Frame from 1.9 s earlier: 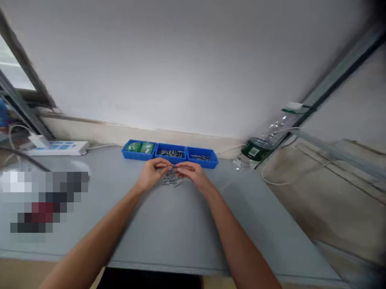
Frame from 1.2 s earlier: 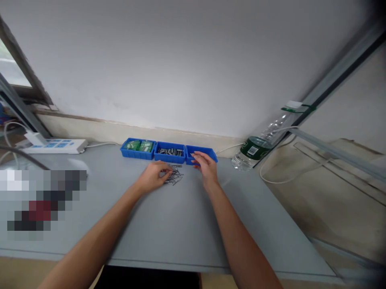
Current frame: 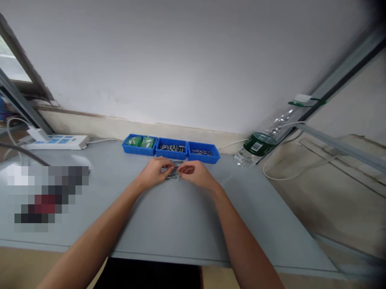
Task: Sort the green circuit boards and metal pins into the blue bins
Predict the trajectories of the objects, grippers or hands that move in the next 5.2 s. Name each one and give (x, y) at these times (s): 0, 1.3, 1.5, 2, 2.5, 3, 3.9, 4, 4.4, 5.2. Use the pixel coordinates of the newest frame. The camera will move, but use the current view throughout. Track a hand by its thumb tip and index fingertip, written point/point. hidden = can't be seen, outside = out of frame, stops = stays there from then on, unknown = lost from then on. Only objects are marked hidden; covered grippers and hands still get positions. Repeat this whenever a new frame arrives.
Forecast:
thin metal pin: hidden hidden hidden (174, 165) (182, 158) (194, 153) hidden hidden hidden hidden
thin metal pin: hidden hidden hidden hidden hidden hidden hidden (174, 180) (174, 180) (183, 173)
left hand: (172, 167)/(175, 170) (164, 175)/(166, 179) (164, 172)/(167, 174) (169, 167)/(169, 168) (165, 171)/(167, 169) (161, 171)/(163, 175) (164, 169)/(165, 171) (165, 168)/(166, 170) (169, 169)/(169, 169) (169, 171)/(170, 173)
right hand: (180, 175)/(177, 173) (195, 153)/(196, 151) (193, 155)/(193, 152) (177, 167)/(176, 165) (187, 156)/(185, 155) (196, 155)/(195, 150) (178, 166)/(177, 165) (176, 170)/(174, 168) (184, 162)/(181, 160) (188, 179)/(181, 175)

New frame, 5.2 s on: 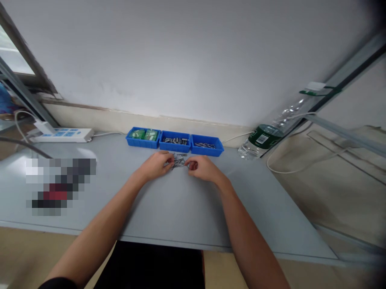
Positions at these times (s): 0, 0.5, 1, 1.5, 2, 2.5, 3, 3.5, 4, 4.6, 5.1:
thin metal pin: (186, 165) (180, 158) (197, 145) hidden hidden hidden hidden hidden hidden hidden hidden
thin metal pin: hidden hidden hidden (171, 161) (176, 153) (182, 150) hidden hidden hidden hidden hidden
thin metal pin: hidden hidden hidden hidden hidden hidden hidden (176, 157) (198, 145) hidden hidden
left hand: (172, 163)/(173, 165) (176, 159)/(176, 160) (168, 161)/(175, 159) (165, 162)/(172, 160) (174, 155)/(175, 151) (172, 159)/(173, 153) (164, 160)/(165, 162) (174, 158)/(173, 159) (175, 162)/(179, 162) (168, 159)/(169, 161) (172, 157)/(174, 158)
right hand: (191, 171)/(184, 167) (182, 159)/(182, 158) (199, 148)/(200, 142) (196, 148)/(196, 144) (179, 162)/(177, 155) (187, 151)/(186, 149) (198, 147)/(195, 145) (178, 160)/(177, 156) (199, 147)/(198, 142) (197, 148)/(196, 143) (188, 152)/(185, 150)

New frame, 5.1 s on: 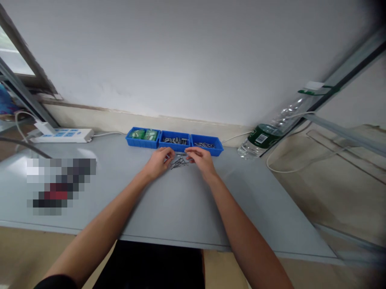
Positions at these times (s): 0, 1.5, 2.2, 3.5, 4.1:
thin metal pin: hidden (176, 155) (187, 149) hidden hidden
thin metal pin: hidden hidden hidden (178, 159) (198, 145)
left hand: (172, 157)/(173, 158) (173, 158)/(174, 158) (177, 162)/(177, 161) (176, 160)/(173, 162) (178, 171)/(179, 172)
right hand: (188, 152)/(185, 150) (187, 154)/(185, 149) (192, 150)/(190, 147) (180, 160)/(178, 158) (202, 147)/(201, 144)

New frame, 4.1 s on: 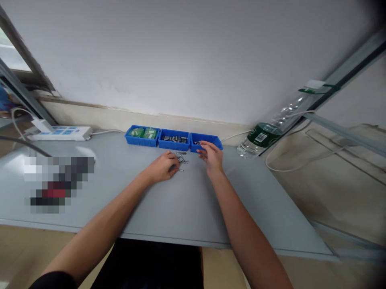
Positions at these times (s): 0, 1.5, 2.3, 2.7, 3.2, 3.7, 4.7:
left hand: (177, 169)/(178, 170) (177, 159)/(176, 159) (169, 162)/(170, 164) (175, 157)/(175, 157) (175, 157)/(176, 155) (169, 162)/(170, 166) (177, 159)/(174, 160)
right hand: (202, 145)/(201, 142) (180, 158)/(179, 155) (198, 145)/(196, 143) (184, 154)/(182, 152) (184, 153)/(183, 151) (200, 146)/(198, 143) (178, 161)/(177, 157)

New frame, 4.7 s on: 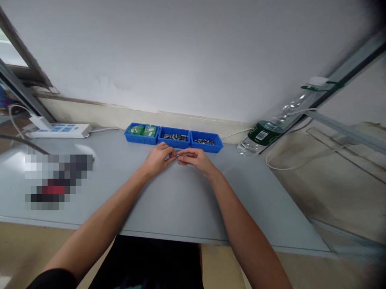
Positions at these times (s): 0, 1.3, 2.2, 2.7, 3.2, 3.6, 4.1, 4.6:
thin metal pin: hidden (177, 155) (197, 142) hidden hidden hidden hidden hidden
thin metal pin: hidden hidden hidden (174, 149) (178, 153) (196, 143) hidden hidden
thin metal pin: hidden hidden hidden hidden hidden hidden (176, 158) (179, 149)
left hand: (176, 157)/(174, 158) (175, 155)/(173, 158) (175, 158)/(178, 157) (170, 156)/(174, 154) (179, 156)/(176, 154) (179, 163)/(183, 158) (170, 160)/(176, 159) (173, 152)/(175, 152)
right hand: (178, 159)/(176, 155) (179, 156)/(178, 153) (200, 141)/(200, 136) (191, 145)/(191, 141) (180, 156)/(179, 153) (198, 144)/(198, 137) (196, 144)/(196, 139) (185, 152)/(183, 149)

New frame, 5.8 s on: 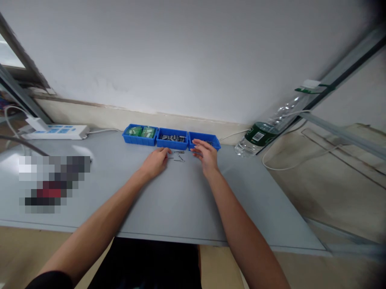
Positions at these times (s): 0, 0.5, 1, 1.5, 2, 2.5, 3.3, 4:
thin metal pin: hidden (176, 150) (177, 151) (198, 144) hidden hidden hidden hidden
thin metal pin: hidden hidden hidden hidden (177, 163) (179, 156) (195, 144) hidden
left hand: (165, 158)/(171, 154) (178, 154)/(177, 147) (177, 154)/(175, 149) (178, 164)/(182, 163) (174, 162)/(174, 165) (176, 158)/(175, 160) (181, 165)/(184, 160) (169, 159)/(177, 154)
right hand: (195, 145)/(194, 140) (181, 154)/(179, 152) (182, 152)/(180, 152) (201, 140)/(201, 136) (199, 142)/(199, 137) (182, 157)/(180, 154) (198, 143)/(198, 138) (188, 148)/(187, 146)

